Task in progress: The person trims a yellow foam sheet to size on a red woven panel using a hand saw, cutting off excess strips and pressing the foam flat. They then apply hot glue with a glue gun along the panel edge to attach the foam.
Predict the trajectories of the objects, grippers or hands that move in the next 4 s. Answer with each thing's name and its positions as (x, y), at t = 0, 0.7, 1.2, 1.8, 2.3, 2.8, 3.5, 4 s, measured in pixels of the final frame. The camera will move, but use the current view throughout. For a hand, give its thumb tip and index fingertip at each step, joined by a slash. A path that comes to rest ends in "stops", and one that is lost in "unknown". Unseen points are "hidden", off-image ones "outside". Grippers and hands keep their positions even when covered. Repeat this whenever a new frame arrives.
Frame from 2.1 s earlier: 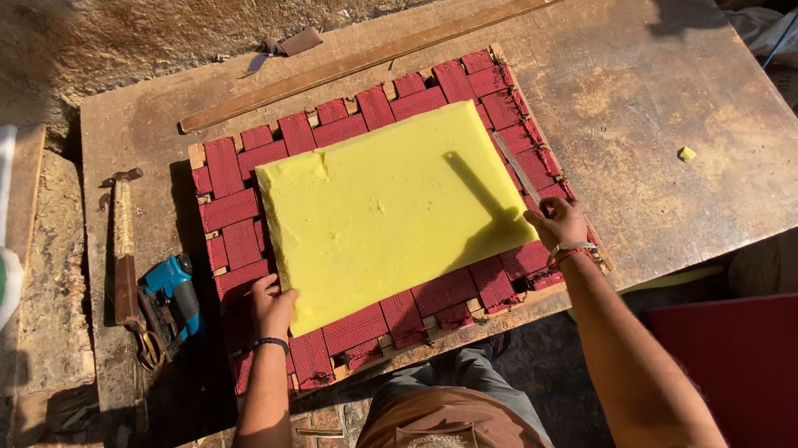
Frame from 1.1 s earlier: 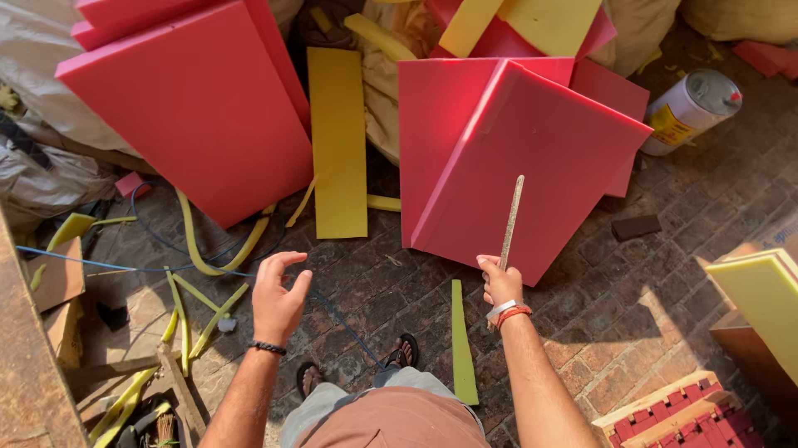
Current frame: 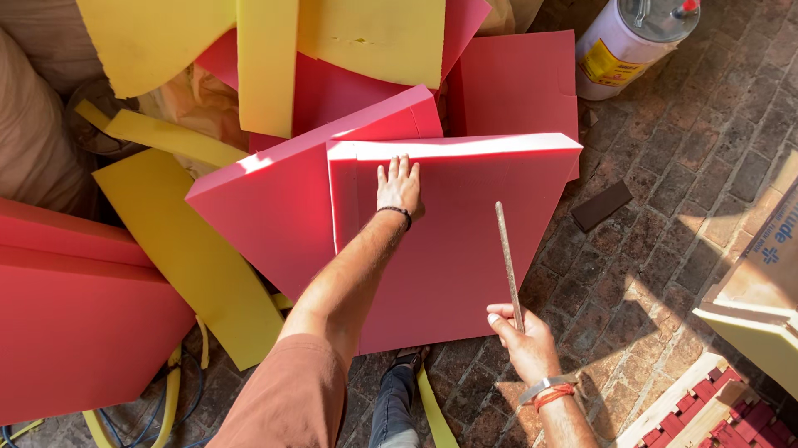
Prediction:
thin metal saw blade: (509, 266) (456, 219) (403, 338) outside outside outside hidden hidden
thick pink foam slab: (449, 236) (444, 268) (443, 292) (447, 424) (456, 415) (270, 392) outside outside
left hand: (418, 201)/(413, 159) (389, 286)/(382, 274) (370, 414)/(370, 404) outside outside outside outside outside
right hand: (493, 318)/(490, 313) (474, 277)/(481, 233) (469, 381)/(446, 313) outside outside outside unknown

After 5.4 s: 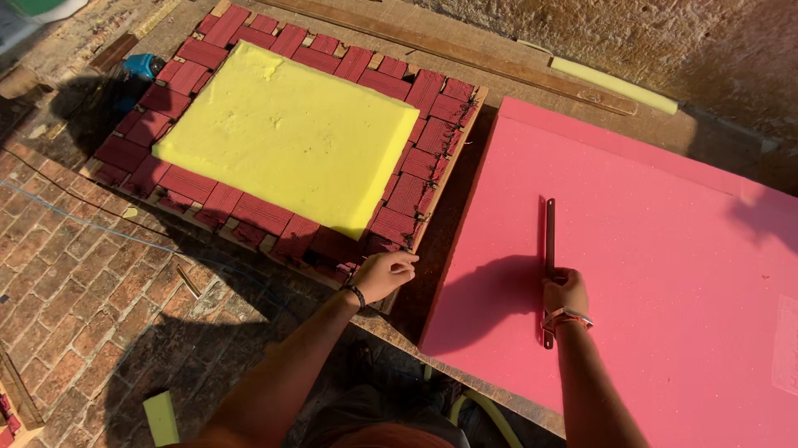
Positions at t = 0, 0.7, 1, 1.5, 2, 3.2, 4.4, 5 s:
yellow foam sheet: (289, 137) (289, 137) (289, 137) (289, 137) (289, 137) (289, 137) (295, 134) (457, 169)
thin metal saw blade: (550, 268) (303, 219) (233, 153) (187, 93) (216, 79) hidden hidden hidden
metal glue spray gun: hidden hidden hidden hidden hidden (121, 12) (124, 18) (112, 98)
blue air hose: hidden hidden hidden hidden hidden (24, 109) (24, 109) outside
left hand: (412, 271)/(416, 255) (238, 262)/(252, 257) (189, 212)/(201, 209) (166, 126)/(161, 115) (183, 151)/(193, 126) (209, 69)/(198, 36) (126, 69)/(122, 66) (105, 173)/(106, 178)
right hand: (539, 276)/(548, 269) (282, 223)/(294, 222) (228, 186)/(234, 186) (214, 143)/(217, 144) (206, 187)/(223, 188) (207, 190)/(228, 191) (292, 186)/(300, 192) (480, 258)/(472, 270)

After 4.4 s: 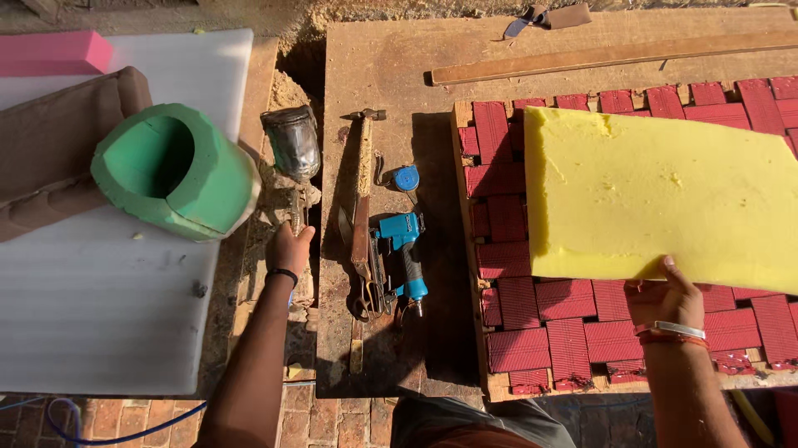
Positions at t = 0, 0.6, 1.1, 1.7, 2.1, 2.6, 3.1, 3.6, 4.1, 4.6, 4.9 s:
yellow foam sheet: (667, 202) outside outside stops
metal glue spray gun: (293, 168) (457, 274) (672, 218) (774, 133) (662, 214) outside outside outside outside outside outside
blue air hose: (143, 432) outside outside (556, 434) (555, 446) (577, 441) (659, 403) (675, 412) (592, 419) (635, 447) outside
left hand: (314, 225)/(295, 224) (469, 361)/(458, 364) (637, 328)/(619, 329) (548, 431)/(535, 437) outside/(526, 440) (548, 425)/(532, 422) (609, 389)/(581, 390) (638, 400)/(609, 398) (569, 405)/(550, 403) (600, 424)/(580, 414) (650, 426)/(626, 413)
right hand: (670, 259)/(666, 260) outside (702, 320)/(696, 262) (705, 235)/(720, 179) (649, 283)/(644, 252) (760, 227)/(764, 201) outside outside outside outside outside

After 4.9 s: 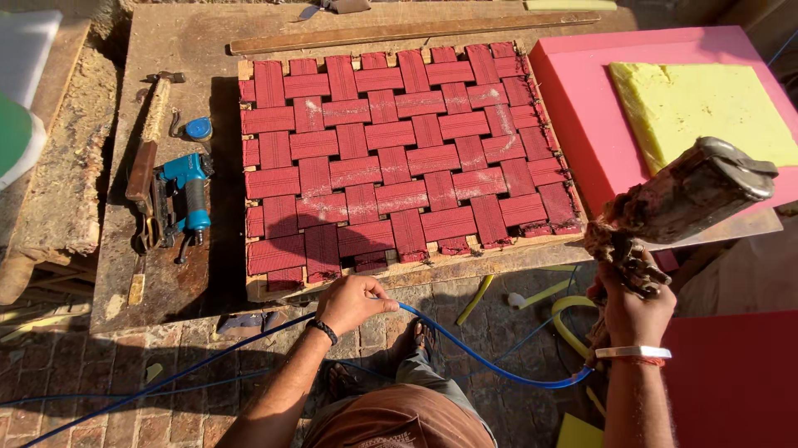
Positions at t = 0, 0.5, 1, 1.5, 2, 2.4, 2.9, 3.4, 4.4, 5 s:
metal glue spray gun: (661, 218) (593, 156) (570, 110) (562, 83) (513, 147) (528, 156) (551, 162) (602, 151) (695, 133) (689, 199)
blue air hose: (401, 306) (402, 288) (393, 274) (382, 265) (389, 290) (395, 291) (403, 280) (415, 272) (443, 259) (441, 305)
left hand: (397, 309)/(384, 305) (393, 291)/(382, 287) (381, 277)/(371, 275) (371, 270)/(360, 269) (382, 294)/(367, 286) (384, 295)/(370, 283) (393, 282)/(379, 272) (404, 277)/(389, 269) (427, 268)/(413, 267) (429, 309)/(421, 301)
right hand: (603, 258)/(613, 237) (561, 213)/(561, 209) (540, 177)/(547, 150) (529, 155)/(534, 119) (501, 214)/(499, 195) (517, 225)/(515, 211) (534, 229)/(534, 203) (566, 214)/(571, 187) (628, 193)/(636, 178) (651, 254)/(629, 242)

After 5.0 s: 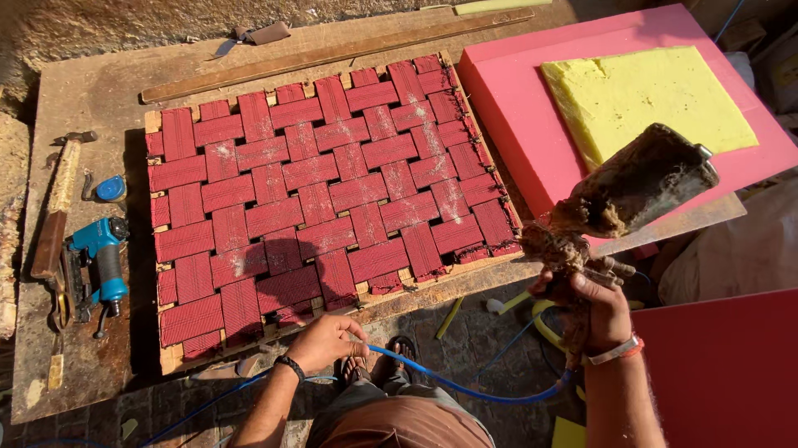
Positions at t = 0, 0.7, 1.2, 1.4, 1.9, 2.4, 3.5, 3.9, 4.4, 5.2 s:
yellow foam sheet: (648, 106) (648, 106) (648, 106) (648, 106) (632, 72) (352, 120) (348, 163) (342, 162) (334, 169) (339, 176)
metal glue spray gun: (611, 212) (754, 267) (751, 198) (749, 215) (738, 186) (622, 130) (515, 155) (479, 137) (493, 141) (496, 147)
blue air hose: (372, 348) (372, 382) (600, 320) (639, 317) (594, 304) (546, 290) (458, 308) (443, 298) (442, 304) (440, 308)
left hand: (369, 348)/(363, 338) (357, 381)/(351, 383) (466, 252)/(465, 252) (553, 181)/(537, 180) (570, 110)/(534, 115) (247, 185)/(235, 163) (269, 214)/(233, 206) (268, 217)/(241, 208) (258, 224)/(234, 213) (260, 235)/(237, 226)
right hand: (577, 276)/(559, 260) (676, 342)/(641, 304) (681, 224)/(701, 201) (690, 237)/(701, 221) (677, 215)/(681, 199) (579, 179)/(582, 154) (482, 205)/(489, 173) (456, 196)/(459, 159) (458, 199)/(462, 169) (460, 203)/(464, 170)

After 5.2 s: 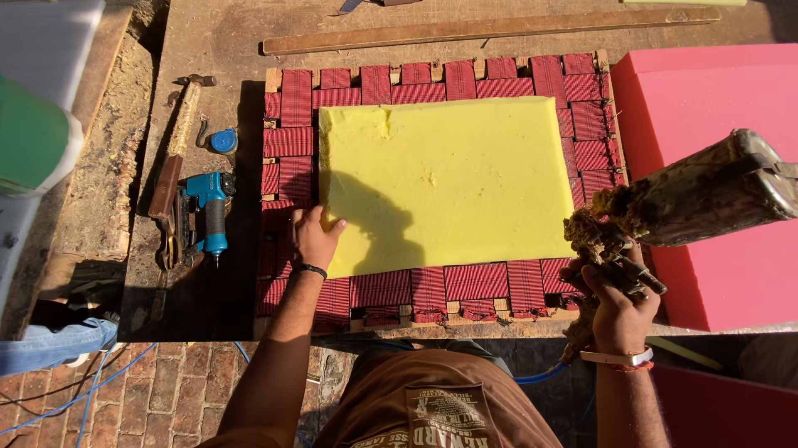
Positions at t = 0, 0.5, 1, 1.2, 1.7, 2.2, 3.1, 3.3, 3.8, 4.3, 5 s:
metal glue spray gun: (661, 218) (757, 287) (765, 293) (747, 277) (699, 244) (572, 199) (559, 177) (538, 107) (365, 185) (335, 206) (346, 179)
blue air hose: (536, 378) (580, 418) (617, 427) (618, 418) hidden hidden (445, 382) (398, 347) (279, 380) (214, 363) (217, 334)
left hand: (344, 219)/(323, 205) (543, 251)/(545, 240) (556, 253)/(549, 252) (550, 263)/(545, 260) (554, 245)/(558, 242) (377, 232)/(359, 214) (405, 252)/(405, 237) (390, 330)/(392, 334) (272, 368)/(256, 371) (222, 351)/(214, 343) (229, 325)/(219, 317)
right hand: (591, 267)/(606, 230) (658, 320)/(680, 290) (676, 331)/(692, 302) (668, 321)/(678, 295) (637, 293)/(647, 263) (536, 263)/(538, 231) (504, 250)/(519, 210) (481, 181)/(501, 137) (370, 258)/(371, 242) (317, 284)/(332, 254) (323, 263)/(344, 226)

